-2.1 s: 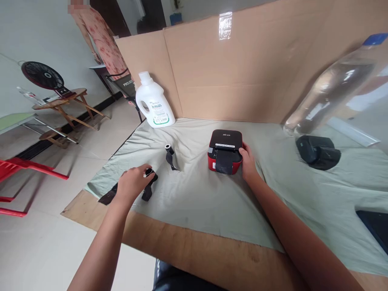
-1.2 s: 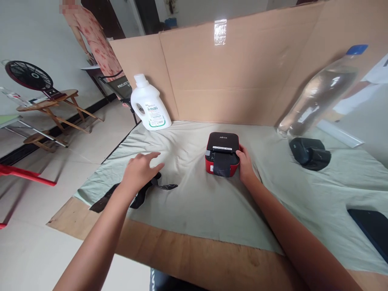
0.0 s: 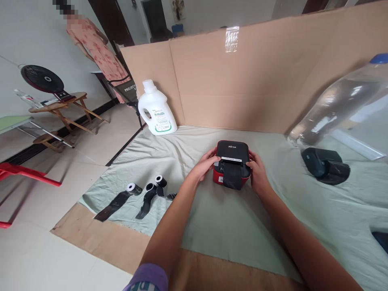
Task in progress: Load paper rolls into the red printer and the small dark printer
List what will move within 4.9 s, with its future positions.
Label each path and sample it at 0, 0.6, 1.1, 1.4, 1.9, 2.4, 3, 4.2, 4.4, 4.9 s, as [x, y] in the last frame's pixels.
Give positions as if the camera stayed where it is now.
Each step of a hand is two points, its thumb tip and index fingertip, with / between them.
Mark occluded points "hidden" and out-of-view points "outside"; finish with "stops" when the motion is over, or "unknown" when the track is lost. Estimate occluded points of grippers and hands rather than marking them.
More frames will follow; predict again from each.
red printer with black lid: [232, 164] [232, 163] [232, 163] [232, 164] [232, 163] [217, 156] [159, 141] stops
small dark printer: [325, 165] [325, 165] [325, 165] [325, 165] [325, 165] [325, 165] hidden [322, 165] [320, 164] [235, 164]
left hand: [221, 159]/[221, 147] [219, 159]/[221, 147] [219, 160]/[221, 148] [220, 160]/[221, 148] [221, 158]/[222, 153] [201, 153]/[207, 151] [145, 139]/[147, 143] [265, 236]/[267, 212] [263, 235]/[266, 211] [263, 245]/[266, 221]
right hand: [246, 162]/[245, 150] [247, 159]/[244, 154] [246, 162]/[244, 154] [246, 161]/[244, 153] [249, 163]/[245, 157] [218, 173]/[224, 152] [160, 150]/[162, 138] [316, 161]/[347, 157] [307, 160]/[333, 156] [229, 166]/[248, 148]

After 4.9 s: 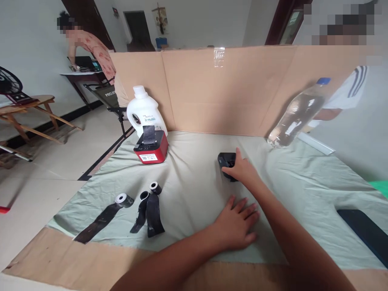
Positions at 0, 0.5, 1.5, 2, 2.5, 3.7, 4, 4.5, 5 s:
small dark printer: [227, 165] [217, 167] [221, 169] stops
left hand: [261, 237]/[261, 214] [258, 235]/[264, 219] [208, 167]/[210, 160] [208, 169]/[211, 162] [208, 168]/[213, 164] [206, 166]/[209, 160] [208, 163]/[211, 155] [217, 155]/[221, 154] [220, 158]/[220, 156]
right hand: [223, 167]/[238, 149] [208, 169]/[227, 150] [232, 162]/[226, 157] stops

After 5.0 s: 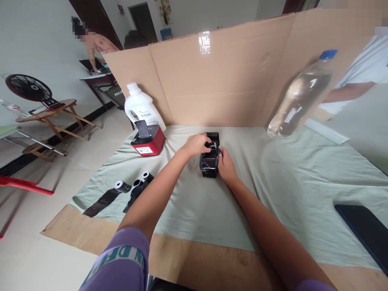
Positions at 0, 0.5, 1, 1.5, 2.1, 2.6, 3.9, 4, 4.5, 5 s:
black paper roll with long wide tail: [122, 187] [122, 187] [115, 189] [143, 154] [209, 155] [209, 147] [209, 156] [209, 156] [210, 167] [211, 169]
black paper roll with curled tail: [209, 150] [150, 184] [154, 188] stops
left hand: [208, 149]/[209, 148] [154, 184]/[146, 189] [122, 183]/[119, 173] [137, 152]/[141, 150] [209, 152]/[208, 148] [211, 164]/[203, 155] [207, 163]/[204, 162] [206, 165]/[204, 163] [204, 170]/[204, 170] [205, 170]/[205, 170]
right hand: [220, 154]/[220, 147] [219, 154]/[220, 147] [219, 153]/[221, 147] [218, 152]/[218, 148] [211, 152]/[207, 145] [213, 144]/[211, 143] [212, 148]/[215, 139] [212, 144]/[218, 132] [213, 150]/[212, 147] [211, 153]/[210, 145]

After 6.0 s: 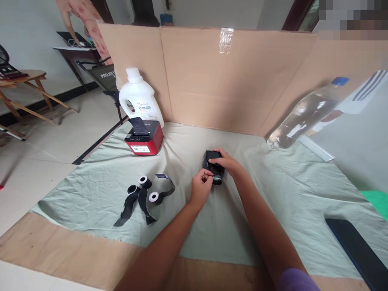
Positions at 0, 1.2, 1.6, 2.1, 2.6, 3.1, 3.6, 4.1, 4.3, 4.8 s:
left hand: [212, 178]/[212, 178] [211, 178]/[211, 177] [212, 178]/[212, 177] [210, 177]/[211, 177] [211, 177]/[211, 177] [211, 178]/[211, 177] [211, 175]/[207, 171] [205, 167]/[208, 159] [206, 165]/[209, 161] [203, 166]/[204, 160]
right hand: [210, 160]/[212, 152] [218, 161]/[217, 151] [214, 160]/[216, 152] [206, 160]/[210, 151] [215, 158]/[217, 150] [213, 160]/[216, 151] [214, 160]/[217, 152] [218, 160]/[219, 151] [218, 160]/[220, 151] [224, 159]/[218, 158]

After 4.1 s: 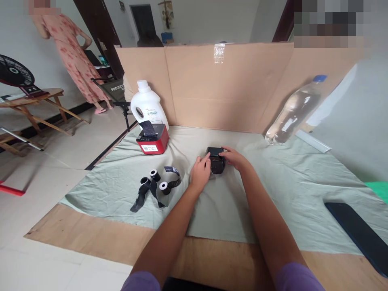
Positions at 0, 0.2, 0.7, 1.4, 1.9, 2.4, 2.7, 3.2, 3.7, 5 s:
red printer with black lid: [153, 139] [153, 139] [153, 139] [153, 139] [153, 139] [153, 139] [153, 139] [153, 139] [154, 139] [220, 158]
small dark printer: [216, 160] [216, 160] [215, 160] [246, 150] [286, 153] [292, 155] stops
left hand: [208, 159]/[210, 153] [209, 158]/[211, 155] [206, 160]/[206, 155] [246, 152]/[241, 146] [287, 153]/[283, 150] [291, 157]/[283, 152] [266, 161]/[268, 162] [134, 137]/[132, 134] [144, 139]/[144, 135] [209, 163]/[206, 150]
right hand: [219, 154]/[220, 148] [220, 155]/[221, 148] [224, 153]/[220, 153] [264, 143]/[249, 148] [309, 147]/[288, 150] [318, 152]/[298, 152] [320, 148]/[312, 147] [185, 147]/[185, 140] [147, 149]/[158, 129] [218, 172]/[231, 152]

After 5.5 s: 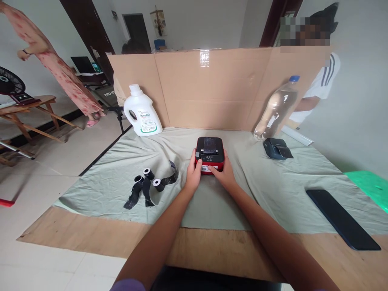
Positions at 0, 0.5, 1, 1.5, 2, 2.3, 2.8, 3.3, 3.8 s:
red printer with black lid: [210, 155] [210, 155] [210, 156] [209, 154] [210, 154] [210, 152] [210, 153] [208, 154] [206, 141]
black paper roll with short wide tail: hidden hidden [210, 143] [210, 143] [209, 138] [208, 152] [207, 149] [196, 135] [152, 148]
left hand: [199, 159]/[195, 148] [199, 160]/[199, 154] [198, 158]/[199, 157] [198, 159]/[199, 151] [199, 159]/[198, 150] [199, 160]/[198, 150] [199, 159]/[198, 150] [199, 159]/[197, 149] [200, 160]/[198, 155]
right hand: [209, 167]/[223, 148] [210, 166]/[224, 148] [213, 163]/[221, 148] [220, 156]/[219, 146] [213, 138]/[218, 144] [211, 138]/[215, 144] [208, 151]/[208, 154] [194, 135]/[197, 133] [145, 147]/[155, 145]

